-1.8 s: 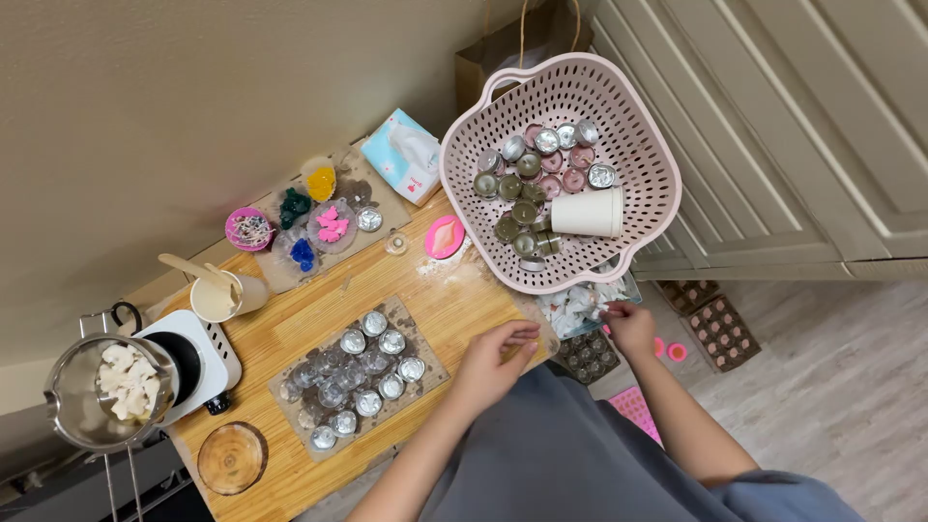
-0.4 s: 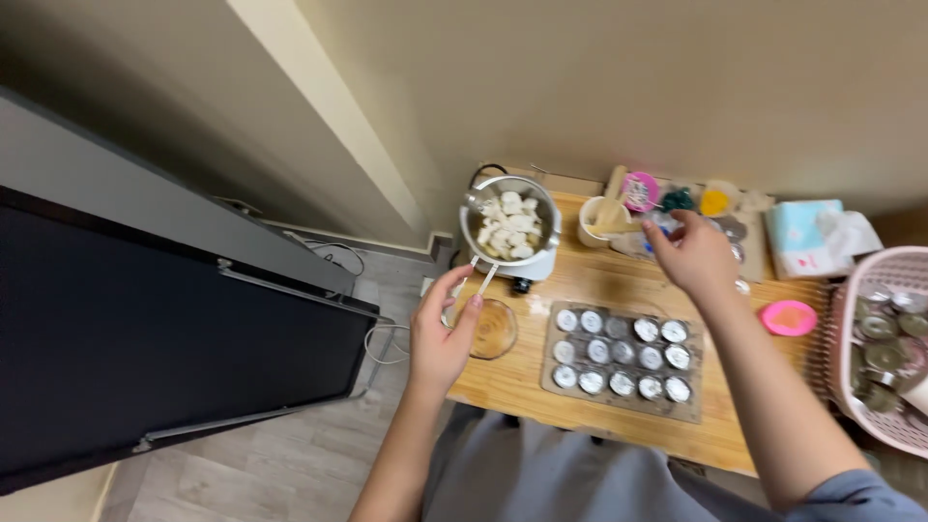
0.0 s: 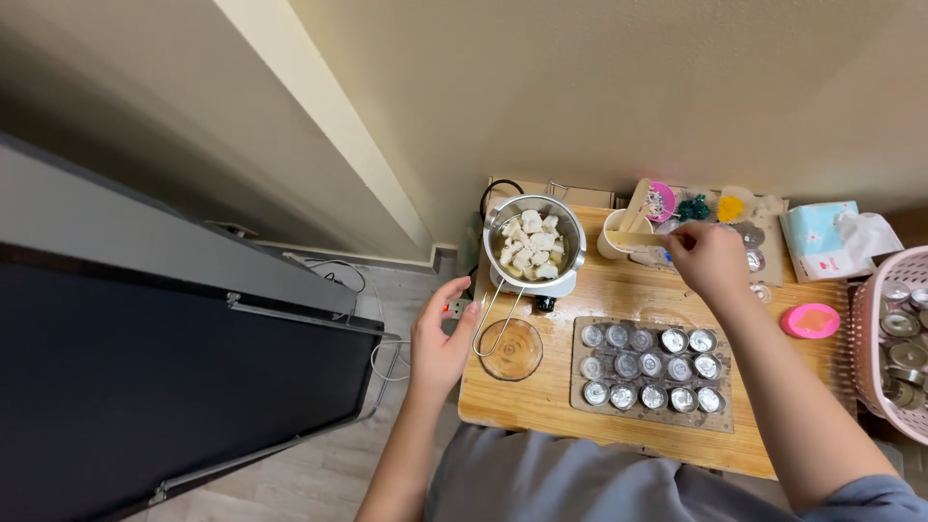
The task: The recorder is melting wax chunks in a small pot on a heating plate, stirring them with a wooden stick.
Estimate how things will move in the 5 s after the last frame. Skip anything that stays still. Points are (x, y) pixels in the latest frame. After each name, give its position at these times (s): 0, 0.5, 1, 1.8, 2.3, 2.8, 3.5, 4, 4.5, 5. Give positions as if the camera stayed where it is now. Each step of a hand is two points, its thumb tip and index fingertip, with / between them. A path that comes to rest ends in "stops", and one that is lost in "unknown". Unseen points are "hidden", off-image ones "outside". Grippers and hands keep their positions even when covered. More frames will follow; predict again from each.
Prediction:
flat wooden stirring stick: (641, 239) (592, 246) (508, 273) (518, 248) (499, 247) (503, 246) (493, 253) (503, 227) (495, 242) (496, 245)
small steel melting pot with wire handle: (534, 242) (534, 242) (459, 257) (448, 254) (447, 248) stops
left hand: (475, 305)/(465, 280) (489, 322)/(479, 308) (470, 313)/(494, 332) (458, 308)/(487, 333) (459, 302)/(488, 328) stops
right hand: (664, 239)/(673, 238) (626, 255)/(634, 248) (526, 284)/(524, 274) (532, 244)/(535, 242) (525, 251)/(527, 245) (530, 251)/(532, 246) (514, 254)/(517, 246) (519, 234)/(516, 230) (517, 245)/(518, 237) (525, 247)/(525, 241)

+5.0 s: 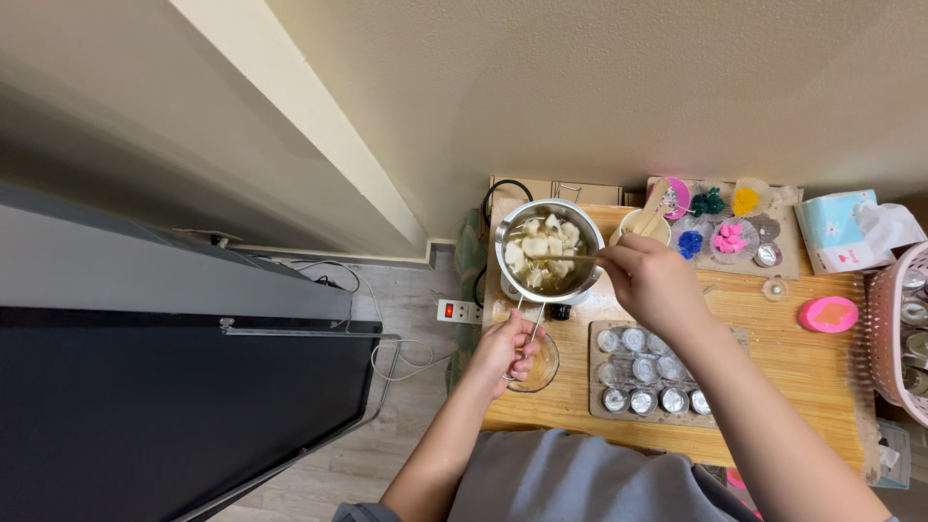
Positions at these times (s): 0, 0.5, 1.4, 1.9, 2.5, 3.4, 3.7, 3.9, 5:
flat wooden stirring stick: (573, 258) (574, 260) (597, 243) (561, 280) (587, 238) (575, 263) (591, 235) (582, 250) (589, 244)
right hand: (603, 264)/(602, 258) (592, 265)/(593, 263) (614, 251)/(611, 247) (583, 283)/(583, 277) (597, 247)/(599, 245) (599, 271)/(602, 267) (613, 245)/(616, 243) (605, 254)/(608, 252) (612, 257)/(612, 248)

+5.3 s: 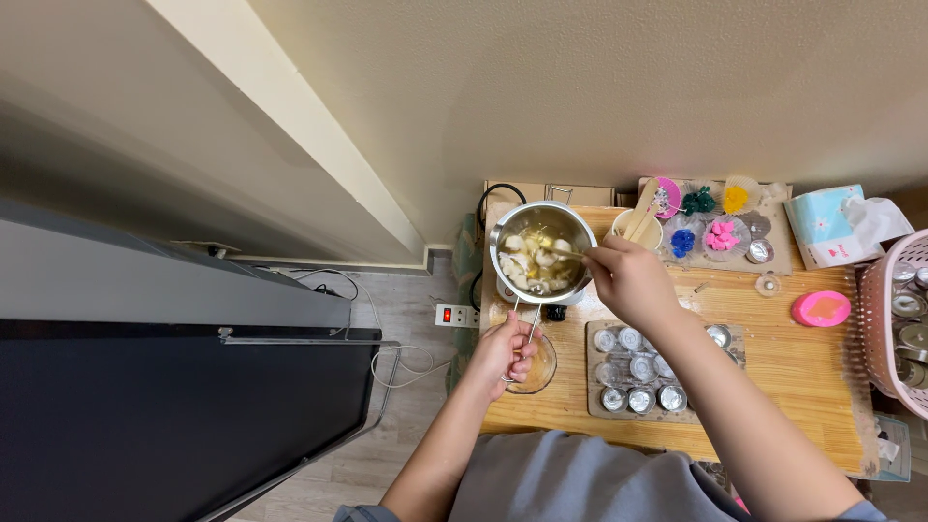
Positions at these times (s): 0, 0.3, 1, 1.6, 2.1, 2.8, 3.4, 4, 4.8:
flat wooden stirring stick: (571, 257) (554, 282) (585, 243) (559, 275) (559, 278) (544, 291) (612, 288) (557, 288) (566, 257)
right hand: (587, 262)/(587, 257) (581, 285)/(581, 278) (603, 250)/(600, 245) (590, 278)/(594, 274) (590, 285)/(593, 279) (571, 291)/(574, 283) (653, 301)/(658, 297) (578, 287)/(582, 281) (583, 258)/(583, 256)

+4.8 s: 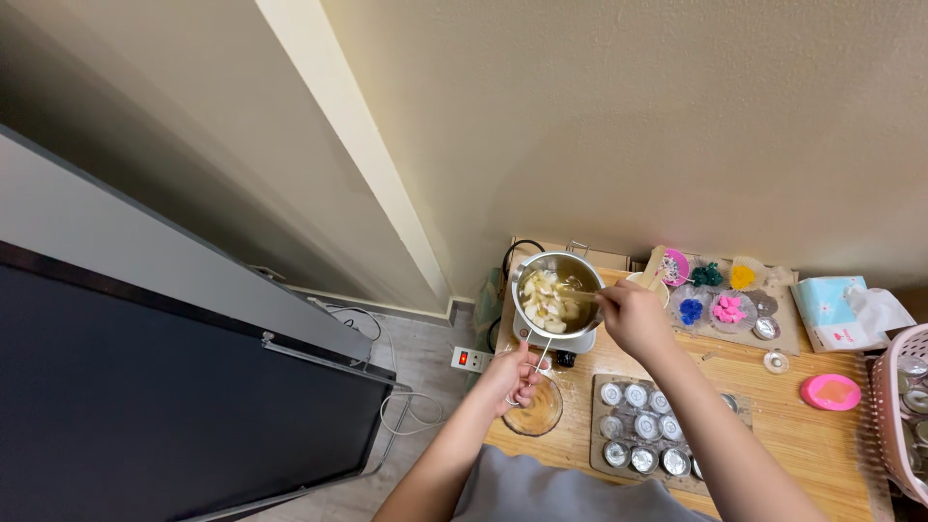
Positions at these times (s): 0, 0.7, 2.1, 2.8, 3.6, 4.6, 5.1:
flat wooden stirring stick: (584, 296) (579, 308) (583, 306) (590, 278) (589, 310) (585, 301) (568, 313)
right hand: (599, 299)/(600, 297) (602, 310)/(606, 309) (608, 310)/(612, 308) (607, 287)/(607, 284) (612, 310)/(613, 304) (601, 308)/(606, 308) (585, 318)/(589, 318)

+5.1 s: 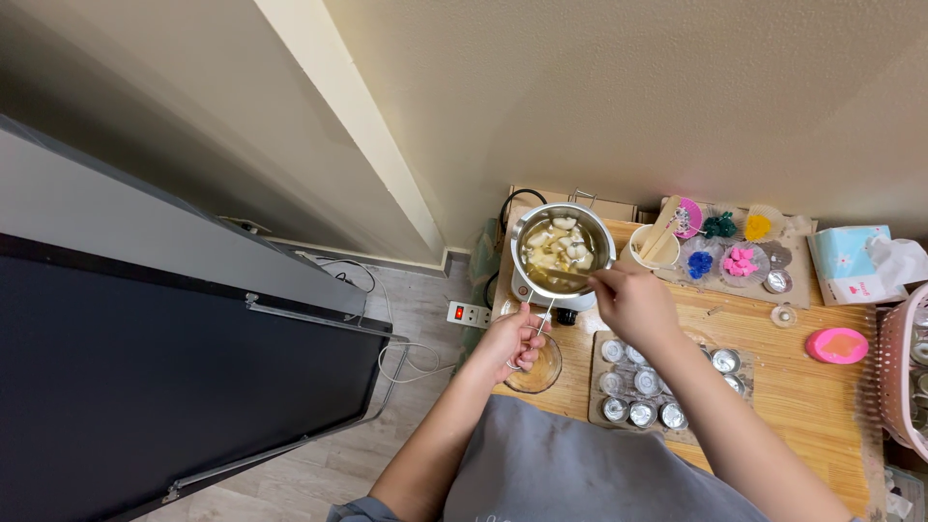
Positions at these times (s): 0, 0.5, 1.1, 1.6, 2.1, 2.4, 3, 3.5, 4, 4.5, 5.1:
flat wooden stirring stick: (573, 277) (578, 285) (599, 245) (585, 264) (593, 270) (606, 246) (591, 261) (592, 271) (602, 262) (578, 284) (599, 238)
right hand: (591, 282)/(594, 281) (597, 288)/(599, 282) (620, 255)/(622, 252) (618, 265)/(621, 262) (612, 279)/(619, 279) (624, 256)/(631, 257) (624, 264)/(627, 261) (614, 274)/(616, 272) (624, 261)/(627, 258) (606, 282)/(609, 281) (621, 247)/(623, 246)

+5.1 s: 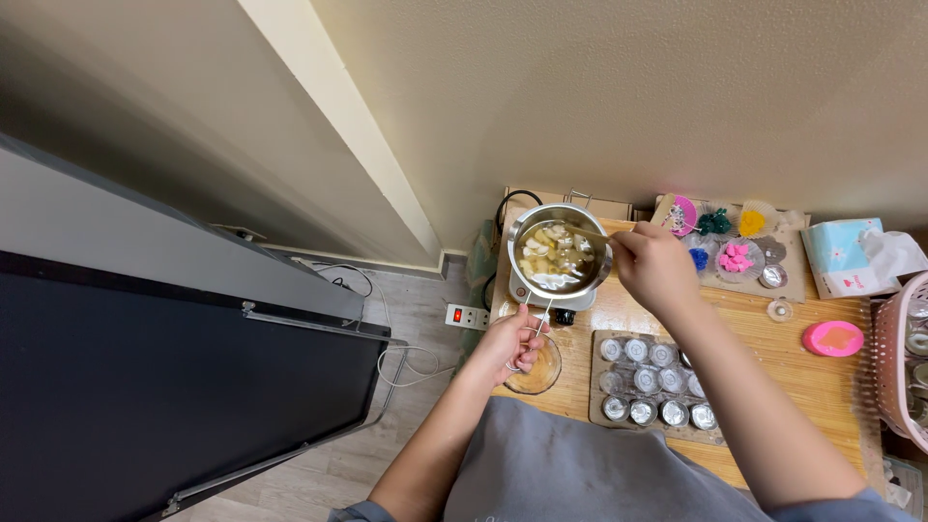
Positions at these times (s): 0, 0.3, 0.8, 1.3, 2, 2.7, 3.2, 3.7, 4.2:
flat wooden stirring stick: (593, 236) (577, 254) (585, 282) (598, 248) (579, 262) (584, 266) (581, 272) (582, 270) (581, 281)
right hand: (615, 245)/(617, 244) (601, 254)/(603, 250) (607, 283)/(612, 279) (621, 252)/(626, 253) (610, 263)/(613, 260) (606, 274)/(610, 273) (603, 278)/(608, 280) (605, 276)/(607, 275) (599, 288)/(599, 278)

